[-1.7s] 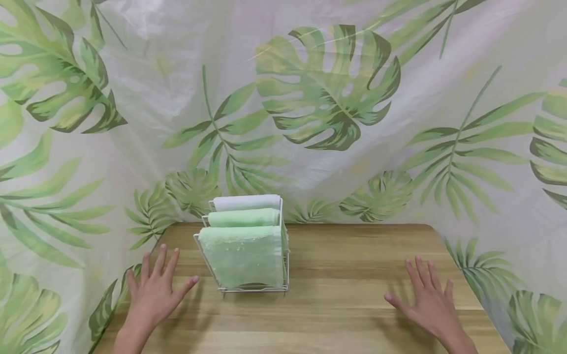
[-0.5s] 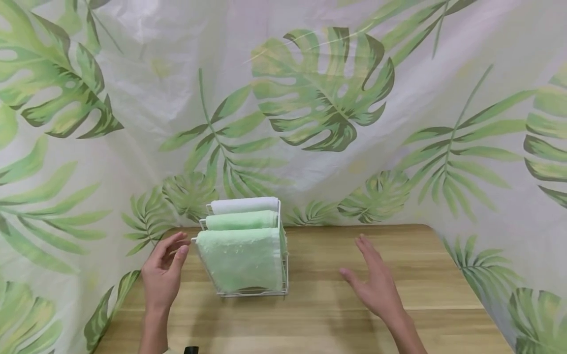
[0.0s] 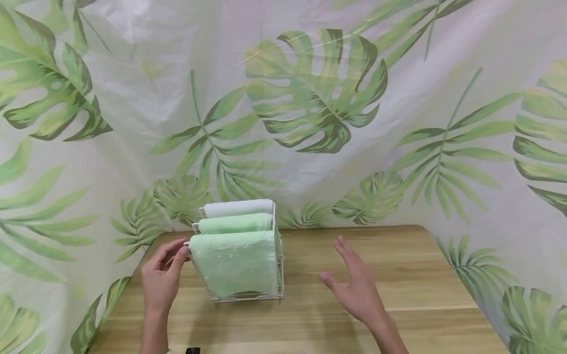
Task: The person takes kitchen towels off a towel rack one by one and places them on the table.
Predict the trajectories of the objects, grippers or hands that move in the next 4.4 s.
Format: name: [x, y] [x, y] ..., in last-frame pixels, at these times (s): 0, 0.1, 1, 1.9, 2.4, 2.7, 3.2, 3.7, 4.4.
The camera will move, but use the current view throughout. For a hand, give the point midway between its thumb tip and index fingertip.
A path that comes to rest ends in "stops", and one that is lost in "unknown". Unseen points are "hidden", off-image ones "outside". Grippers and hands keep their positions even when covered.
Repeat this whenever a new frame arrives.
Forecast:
green towel: [237, 263] [237, 263] [237, 263] [237, 263] [237, 263] [237, 263] [237, 266] [234, 259] [240, 242]
right hand: [317, 257] [315, 258] [273, 253] [228, 233] [216, 237] [217, 239] [217, 240] [217, 229] [230, 209]

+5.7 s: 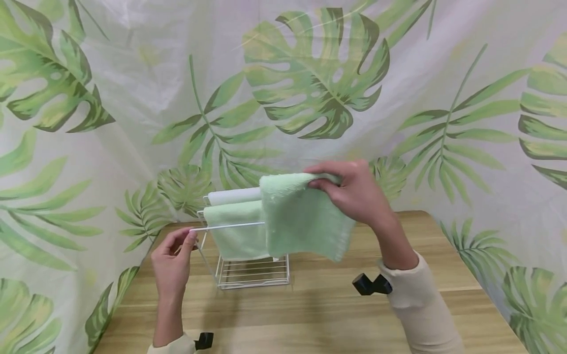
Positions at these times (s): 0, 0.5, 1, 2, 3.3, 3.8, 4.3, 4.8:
green towel: [306, 216] [334, 226] [338, 253] [331, 295] [319, 282] stops
right hand: [295, 181] [325, 193] [326, 220] [316, 260] [303, 246] [302, 248] [302, 245] [292, 225]

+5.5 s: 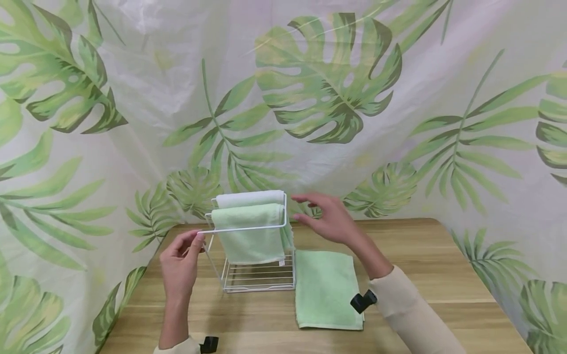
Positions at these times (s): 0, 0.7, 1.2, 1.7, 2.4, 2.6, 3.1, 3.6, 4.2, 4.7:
pale green towel with tag: [251, 234] [251, 234] [251, 234] [251, 235] [251, 236] [250, 233] [241, 216] [240, 197] [241, 189] [252, 187]
right hand: [282, 208] [250, 202] [234, 206] [233, 213] [233, 212] [234, 208] [233, 190] [234, 170] [240, 156] [253, 153]

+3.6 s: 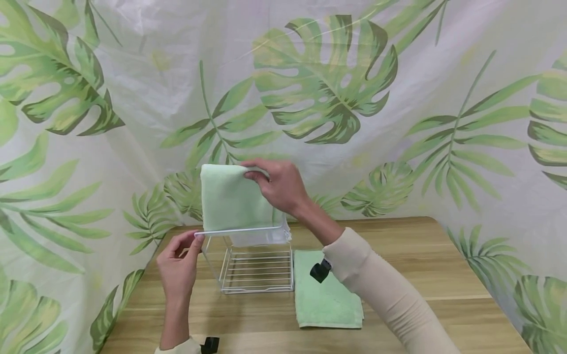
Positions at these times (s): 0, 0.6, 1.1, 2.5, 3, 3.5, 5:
pale green towel with tag: [239, 198] [241, 189] [251, 188] [356, 197] [384, 228] [396, 252] [400, 304]
right hand: [233, 171] [239, 157] [252, 153] [355, 170] [376, 200] [384, 221] [377, 267]

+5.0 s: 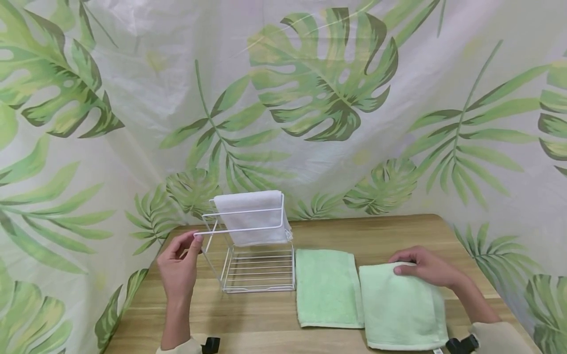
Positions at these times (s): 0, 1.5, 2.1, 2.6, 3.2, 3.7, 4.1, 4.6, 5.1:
pale green towel with tag: [402, 305] [388, 290] stops
right hand: [379, 267] [362, 254] [333, 226] [295, 207] [270, 197] [251, 195] [237, 194] stops

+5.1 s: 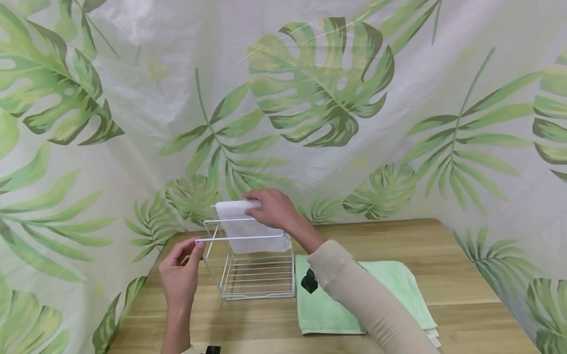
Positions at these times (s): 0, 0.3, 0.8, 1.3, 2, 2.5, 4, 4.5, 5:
white towel: [252, 226] [252, 226] [254, 225] [249, 217] [249, 191] [259, 180] [386, 216] [413, 235] [444, 264]
right hand: [235, 203] [237, 203] [242, 201] [239, 191] [244, 161] [257, 139] [378, 181] [405, 200] [433, 227]

